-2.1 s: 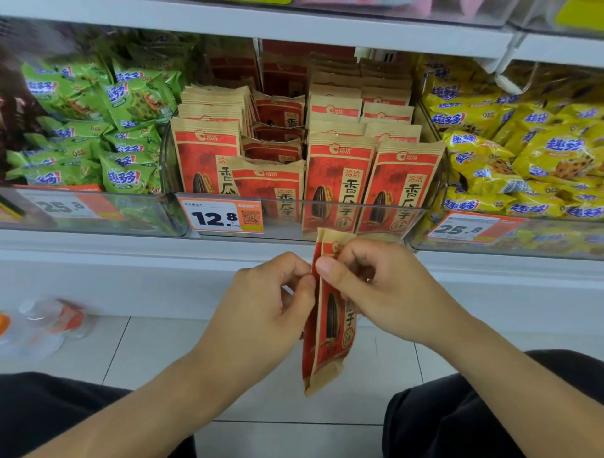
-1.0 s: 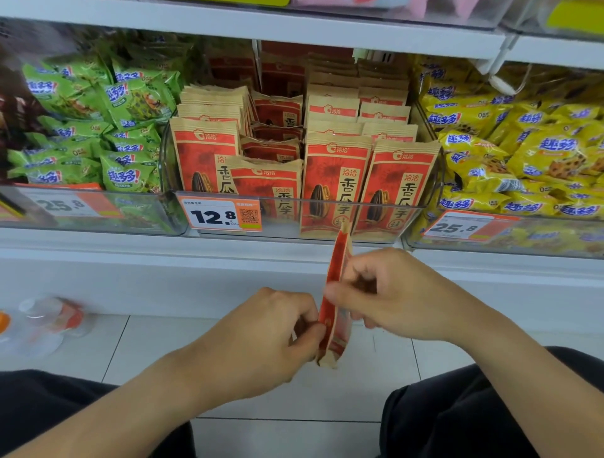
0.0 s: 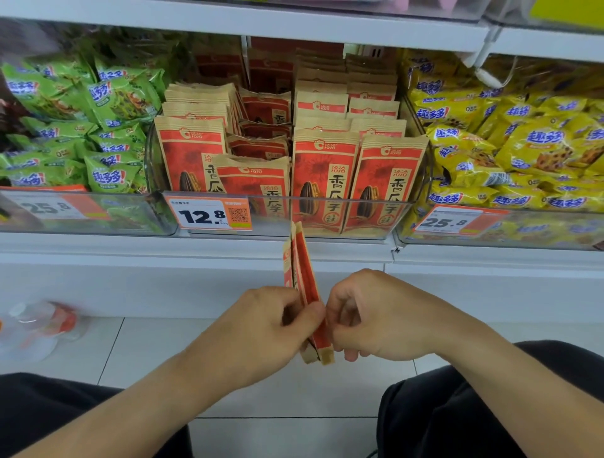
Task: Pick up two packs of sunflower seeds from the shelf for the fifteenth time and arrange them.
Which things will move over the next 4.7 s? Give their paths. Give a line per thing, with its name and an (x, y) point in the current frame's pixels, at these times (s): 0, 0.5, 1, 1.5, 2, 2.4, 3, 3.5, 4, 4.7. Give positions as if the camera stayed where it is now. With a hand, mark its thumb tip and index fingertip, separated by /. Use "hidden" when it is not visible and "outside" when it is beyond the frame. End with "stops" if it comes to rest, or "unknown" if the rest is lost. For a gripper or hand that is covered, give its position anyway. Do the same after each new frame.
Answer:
red and tan sunflower seed packs: (307, 291) (315, 297) (310, 283) (312, 297) (299, 306) (300, 298) (304, 304) (309, 289) (311, 308) (326, 290)
left hand: (326, 302)/(306, 330) (293, 288)/(310, 288) (288, 259)/(285, 233) (316, 263)/(307, 265) (288, 261)/(291, 279) (284, 259)/(288, 275) (306, 299)/(305, 320) (310, 318)/(295, 308) (305, 298)/(311, 312) (305, 276)/(324, 295)
right hand: (327, 334)/(330, 339) (319, 299)/(329, 304) (350, 243)/(343, 249) (323, 263)/(323, 272) (297, 330)/(322, 327) (301, 318)/(325, 339) (308, 316)/(326, 341) (325, 335)/(334, 349) (323, 353)/(334, 361) (339, 270)/(346, 261)

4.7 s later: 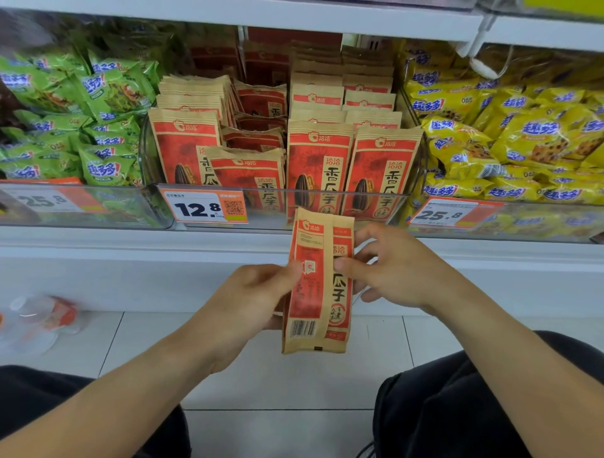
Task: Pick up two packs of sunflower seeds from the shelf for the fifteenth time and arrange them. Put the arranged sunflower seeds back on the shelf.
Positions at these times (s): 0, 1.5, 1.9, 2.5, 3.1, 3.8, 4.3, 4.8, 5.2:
red and tan sunflower seed packs: (320, 281) (314, 293) (322, 280) (317, 273) (298, 278) (281, 168) (269, 90) (256, 102) (245, 103)
left hand: (299, 267)/(319, 287) (319, 279)/(289, 206) (339, 329)/(301, 220) (326, 321)/(295, 214) (314, 272)/(331, 248) (231, 193)/(213, 132) (217, 182)/(212, 134) (217, 159)/(222, 135) (208, 138)/(225, 139)
right hand: (333, 262)/(340, 253) (327, 247)/(332, 243) (332, 237)/(332, 225) (324, 287)/(313, 218) (315, 258)/(313, 198) unknown

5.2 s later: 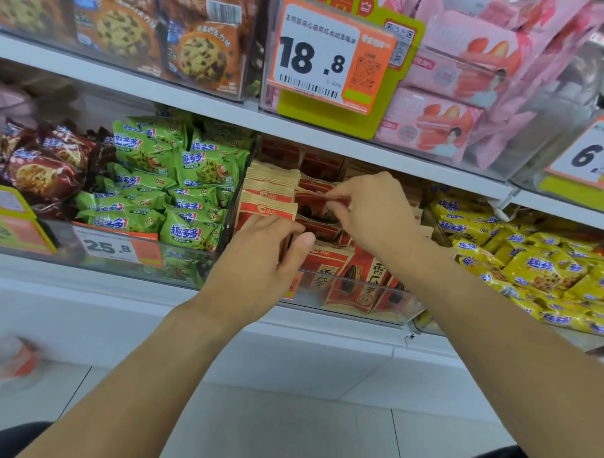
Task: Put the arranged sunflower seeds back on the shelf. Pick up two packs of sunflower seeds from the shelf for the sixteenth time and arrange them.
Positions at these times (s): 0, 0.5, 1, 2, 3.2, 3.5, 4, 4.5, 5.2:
red and tan sunflower seed packs: (318, 200) (318, 199) (320, 189) (323, 176) stops
red and tan sunflower seed packs: hidden hidden hidden hidden (338, 386) (360, 360) (355, 343) (356, 356) (345, 393)
left hand: (311, 235)/(306, 230) (302, 230)/(304, 236) (321, 215)/(312, 195) (322, 213)/(308, 219) (329, 321)/(339, 337) (364, 346)/(359, 354) (346, 343)/(349, 347) (330, 319)/(340, 326) (348, 353)/(357, 365)
right hand: (329, 201)/(322, 201) (332, 192)/(328, 191) (320, 207)/(319, 202) (340, 204)/(340, 208) (373, 318)/(361, 321) (388, 311)/(378, 318) (390, 380)/(365, 318) (387, 391)/(361, 343) (365, 338)/(371, 358)

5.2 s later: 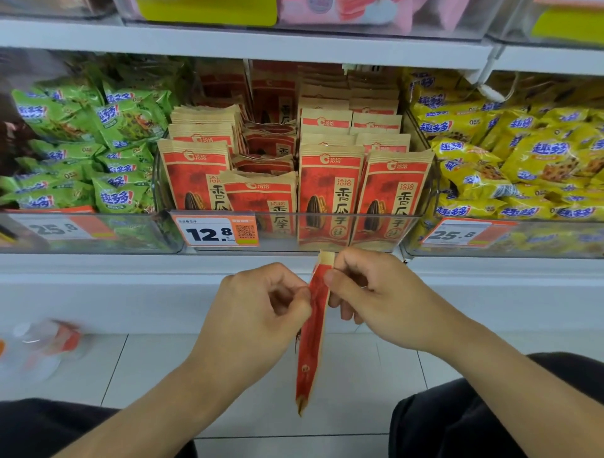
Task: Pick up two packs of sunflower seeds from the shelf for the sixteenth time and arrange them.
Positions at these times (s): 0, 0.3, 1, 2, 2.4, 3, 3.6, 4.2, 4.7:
red and tan sunflower seed packs: (313, 330) (319, 327) (343, 294) (327, 310) (330, 307) (329, 297) (328, 331) (338, 298) (349, 292)
left hand: (304, 291)/(311, 302) (305, 289)/(313, 299) (329, 330)/(323, 347) (337, 303)/(329, 305) (308, 300)/(322, 309) (297, 270)/(309, 259) (315, 280)/(320, 294) (340, 308)/(324, 304) (340, 335)/(330, 354)
right hand: (324, 273)/(334, 292) (330, 268)/(337, 289) (335, 264)/(353, 283) (333, 368)/(340, 368) (352, 299)/(365, 306) (366, 262)/(356, 257) (334, 288)/(332, 279) (345, 263)/(345, 260) (344, 260)/(349, 260)

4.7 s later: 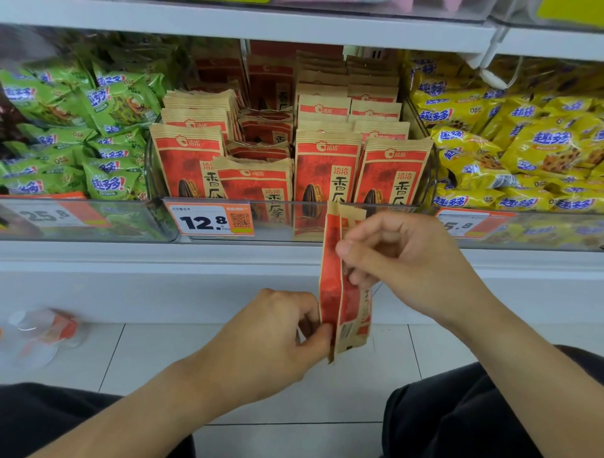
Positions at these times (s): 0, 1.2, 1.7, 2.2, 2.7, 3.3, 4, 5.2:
red and tan sunflower seed packs: (343, 281) (323, 308) (330, 302) (343, 285) (334, 295) (316, 318) (340, 260) (307, 251)
left hand: (334, 324)/(324, 343) (338, 280)/(338, 290) (307, 281)/(334, 278) (317, 297)/(323, 285) (304, 261)/(297, 220) (306, 257)/(312, 232) (346, 323)/(316, 208) (356, 326)/(328, 213)
right hand: (339, 249)/(344, 249) (326, 347)/(336, 351) (353, 271)/(359, 246) (372, 241)/(374, 232) (361, 253)/(361, 238) (324, 283)/(333, 273) (367, 222)/(365, 207) (326, 262)/(331, 189)

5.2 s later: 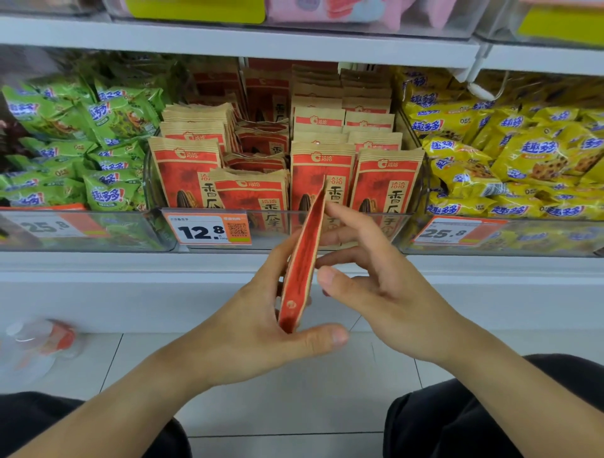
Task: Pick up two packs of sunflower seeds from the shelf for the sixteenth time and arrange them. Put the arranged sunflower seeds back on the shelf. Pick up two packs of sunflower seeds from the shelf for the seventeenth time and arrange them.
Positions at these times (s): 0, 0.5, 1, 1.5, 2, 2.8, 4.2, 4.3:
red and tan sunflower seed packs: (302, 260) (315, 258) (299, 97) (255, 119) (252, 124) (248, 111) (217, 89) (217, 89)
red and tan sunflower seed packs: (262, 142) (262, 142) (262, 142) (262, 142) (262, 142) (262, 142) (269, 130) (276, 116)
left hand: (350, 334)/(322, 223) (289, 287)/(302, 252) (220, 193)/(220, 152) (201, 182)/(206, 156) (204, 152)/(205, 125) (240, 141)/(246, 121) (180, 136)/(196, 122) (174, 147)/(189, 124)
right hand: (320, 271)/(325, 199) (343, 271)/(341, 247) (355, 102)/(328, 65) (280, 129)/(254, 112) (271, 114)/(256, 114) (250, 139)/(254, 138) (321, 119)/(312, 112) (359, 87)/(342, 79)

